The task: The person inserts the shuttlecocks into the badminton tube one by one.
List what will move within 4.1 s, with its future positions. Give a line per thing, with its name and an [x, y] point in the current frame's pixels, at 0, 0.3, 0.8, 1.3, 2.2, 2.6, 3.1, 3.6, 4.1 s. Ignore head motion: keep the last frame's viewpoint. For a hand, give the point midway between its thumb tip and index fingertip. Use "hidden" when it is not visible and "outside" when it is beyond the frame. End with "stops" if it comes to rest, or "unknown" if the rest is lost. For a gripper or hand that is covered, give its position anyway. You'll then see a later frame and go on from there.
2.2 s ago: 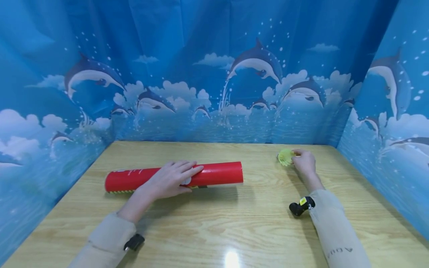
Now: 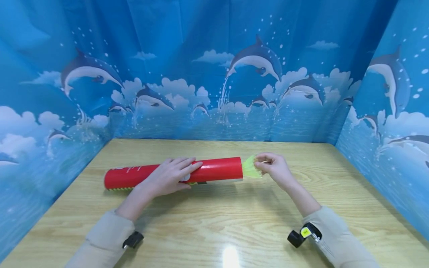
right hand: [255, 162] [249, 164] [249, 163] [247, 162] [241, 161] stops

